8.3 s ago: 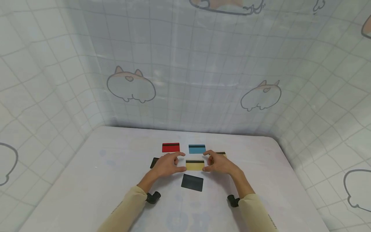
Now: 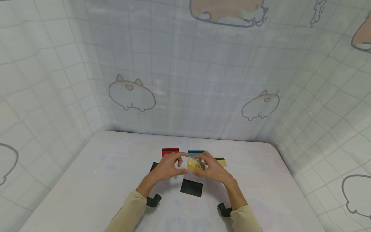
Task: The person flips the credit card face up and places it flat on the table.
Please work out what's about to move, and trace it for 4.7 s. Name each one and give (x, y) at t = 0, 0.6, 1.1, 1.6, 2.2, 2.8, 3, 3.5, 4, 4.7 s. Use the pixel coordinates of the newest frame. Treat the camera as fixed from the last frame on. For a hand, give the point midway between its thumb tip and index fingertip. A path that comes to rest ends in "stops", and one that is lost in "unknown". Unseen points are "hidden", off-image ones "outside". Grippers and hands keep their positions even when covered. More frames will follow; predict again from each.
gold credit card: (196, 165) (197, 168) (196, 172) (196, 175) stops
left hand: (184, 166) (184, 170) (182, 174) (182, 178) (181, 180) (179, 180) (180, 181) (181, 180) stops
right hand: (187, 167) (192, 171) (195, 175) (197, 178) stops

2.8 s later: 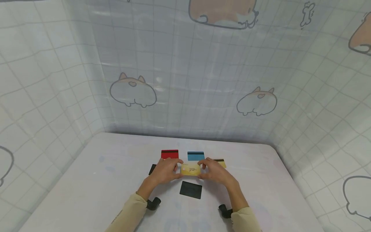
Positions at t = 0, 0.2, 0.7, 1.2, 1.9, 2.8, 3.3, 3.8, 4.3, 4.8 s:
left hand: (178, 172) (178, 172) (179, 172) (179, 170) (178, 170) (177, 168) (176, 181) (178, 184) (178, 187) (179, 188)
right hand: (193, 173) (193, 173) (194, 172) (194, 171) (193, 171) (195, 173) (197, 185) (197, 188) stops

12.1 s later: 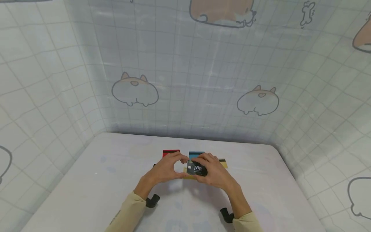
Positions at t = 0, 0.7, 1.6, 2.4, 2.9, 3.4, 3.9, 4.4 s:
black VIP credit card: (197, 168) (193, 168) (185, 177) (184, 175) stops
left hand: (183, 170) (179, 169) (174, 179) (173, 178) (173, 178) (172, 176) (172, 173) (160, 159)
right hand: (188, 170) (193, 170) (188, 181) (189, 180) (190, 180) (189, 178) (187, 175) (182, 164)

